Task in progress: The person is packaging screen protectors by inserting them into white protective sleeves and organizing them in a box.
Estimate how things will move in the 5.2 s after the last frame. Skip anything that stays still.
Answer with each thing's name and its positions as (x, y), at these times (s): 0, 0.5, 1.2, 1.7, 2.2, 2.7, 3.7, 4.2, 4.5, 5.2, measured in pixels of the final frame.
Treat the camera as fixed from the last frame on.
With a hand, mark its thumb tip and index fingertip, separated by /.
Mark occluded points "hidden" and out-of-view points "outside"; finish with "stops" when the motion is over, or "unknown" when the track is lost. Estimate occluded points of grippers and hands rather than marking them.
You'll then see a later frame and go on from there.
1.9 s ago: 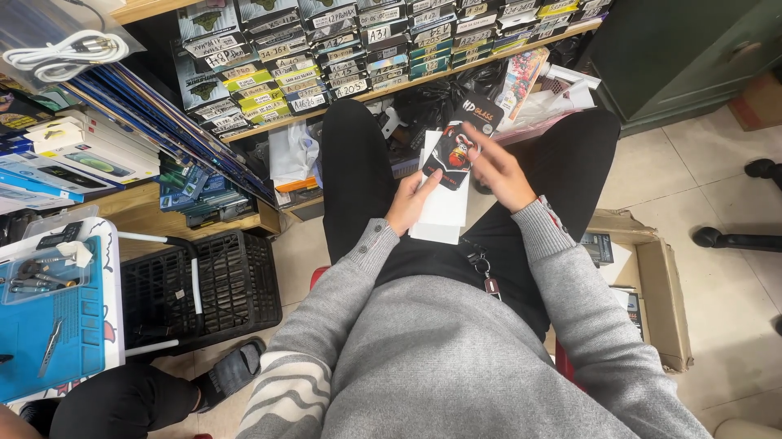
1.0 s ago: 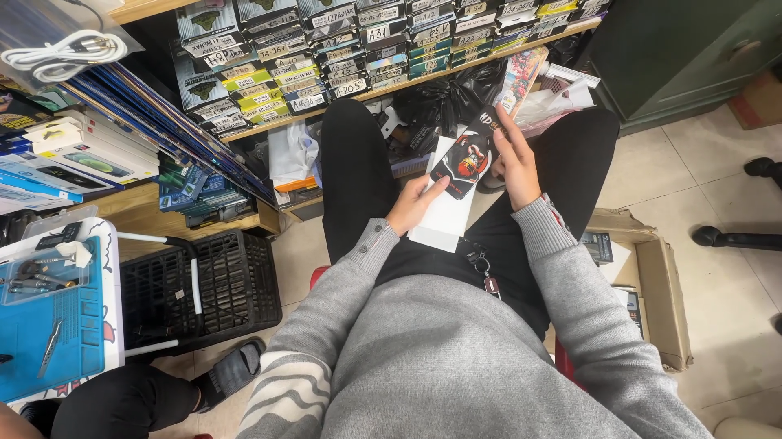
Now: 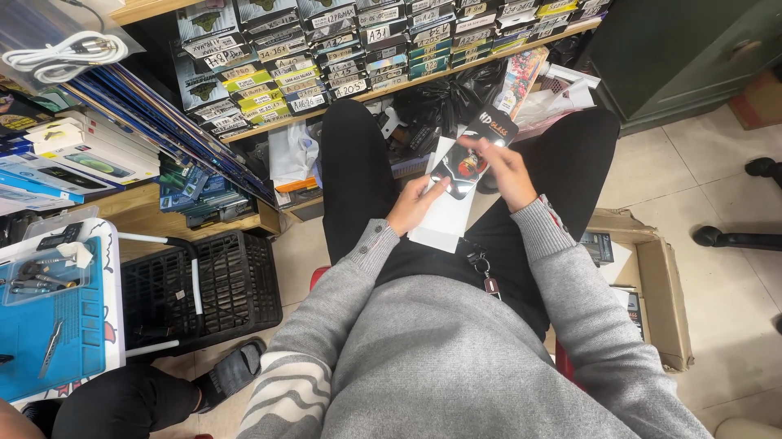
black HD Glass screen protector: (473, 154) (472, 152) (469, 146) (466, 146) (448, 131) (445, 129) (462, 143) (466, 143) stops
white protective sleeve: (447, 202) (446, 201) (445, 199) (443, 198) (435, 186) (433, 185) (442, 197) stops
left hand: (451, 179)/(448, 197) (449, 177)/(446, 197) (448, 175)/(445, 195) (450, 173)/(448, 193) (434, 165)/(437, 181) (434, 160)/(439, 177) (445, 169)/(444, 190) stops
right hand: (482, 144)/(463, 141) (474, 146)/(471, 118) (476, 147)/(458, 146) (482, 139)/(484, 108) (451, 176)/(435, 164) (456, 171)/(444, 177) (463, 157)/(461, 124) (457, 162)/(441, 161) (488, 135)/(481, 111) (452, 168)/(434, 164)

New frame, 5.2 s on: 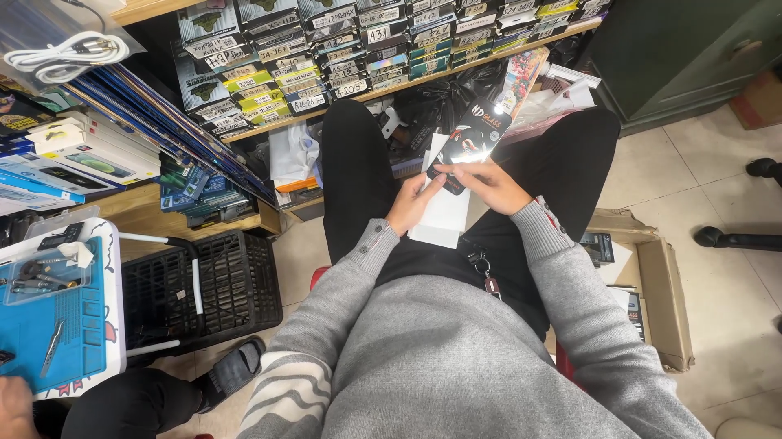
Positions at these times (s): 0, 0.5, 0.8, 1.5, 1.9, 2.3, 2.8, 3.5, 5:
black HD Glass screen protector: (469, 146) (471, 151) (467, 147) (445, 129) (458, 137) (468, 146) (461, 141) (470, 149) (469, 148)
white protective sleeve: (445, 199) (446, 201) (444, 198) (433, 186) (440, 191) (445, 199) (441, 194) (446, 200) (445, 200)
left hand: (447, 175)/(444, 193) (446, 179)/(444, 196) (448, 175)/(446, 195) (434, 162)/(440, 176) (444, 164)/(446, 182) (452, 172)/(451, 192) (438, 171)/(439, 189) (449, 177)/(447, 195) (446, 179)/(443, 196)
right hand: (452, 168)/(434, 164) (492, 132)/(485, 109) (485, 138)/(494, 103) (452, 177)/(440, 173) (483, 141)/(470, 154) (497, 134)/(504, 106) (455, 172)/(443, 145) (480, 145)/(457, 134) (502, 128)/(497, 102)

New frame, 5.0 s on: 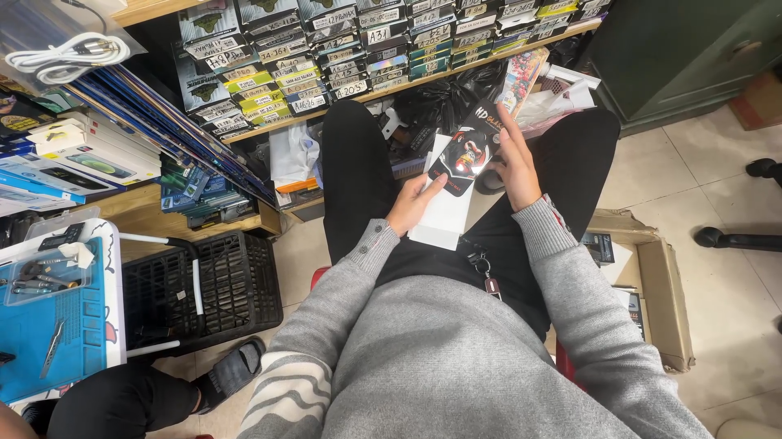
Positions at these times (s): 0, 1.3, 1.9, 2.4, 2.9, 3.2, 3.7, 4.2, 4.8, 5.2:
black HD Glass screen protector: (469, 149) (453, 133) (466, 146) (463, 143) (473, 155) (473, 154) (468, 146) (471, 149) (470, 148) (459, 138)
left hand: (446, 179)/(443, 197) (437, 164)/(441, 180) (451, 171)/(450, 191) (441, 172)/(441, 190) (453, 178)/(452, 195) (450, 180)/(450, 198) (444, 177)/(442, 194) (449, 177)/(446, 196) (450, 176)/(448, 196) (445, 164)/(446, 187)
right hand: (502, 129)/(496, 102) (469, 158)/(453, 164) (485, 141)/(487, 109) (459, 168)/(442, 160) (502, 131)/(497, 106) (484, 141)/(486, 109) (452, 175)/(437, 158) (472, 153)/(452, 151) (491, 137)/(490, 106) (466, 162)/(449, 153)

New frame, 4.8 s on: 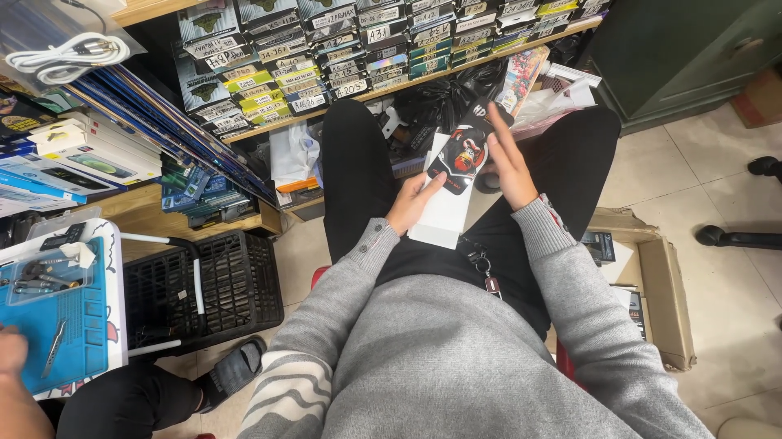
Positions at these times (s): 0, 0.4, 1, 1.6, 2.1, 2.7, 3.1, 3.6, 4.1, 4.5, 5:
black HD Glass screen protector: (469, 148) (458, 137) (465, 144) (464, 143) (445, 130) (466, 144) (471, 150) (469, 147) (473, 153) (469, 147) (468, 145)
white protective sleeve: (445, 199) (440, 192) (444, 196) (442, 196) (433, 186) (443, 197) stops
left hand: (449, 175)/(447, 195) (445, 163)/(445, 186) (449, 170)/(448, 191) (449, 168)/(448, 189) (433, 162)/(440, 176) (447, 171)/(447, 190) (448, 176)/(447, 194) (448, 172)/(447, 193) (453, 176)/(451, 196) (450, 171)/(449, 193) (440, 176)/(439, 192)
right hand: (491, 136)/(489, 105) (465, 161)/(448, 153) (494, 134)/(469, 127) (469, 149)/(465, 122) (445, 175)/(431, 167) (502, 132)/(488, 117) (492, 135)/(490, 108) (460, 160)/(442, 158) (492, 133)/(497, 101) (459, 162)/(451, 136) (455, 168)/(438, 162)

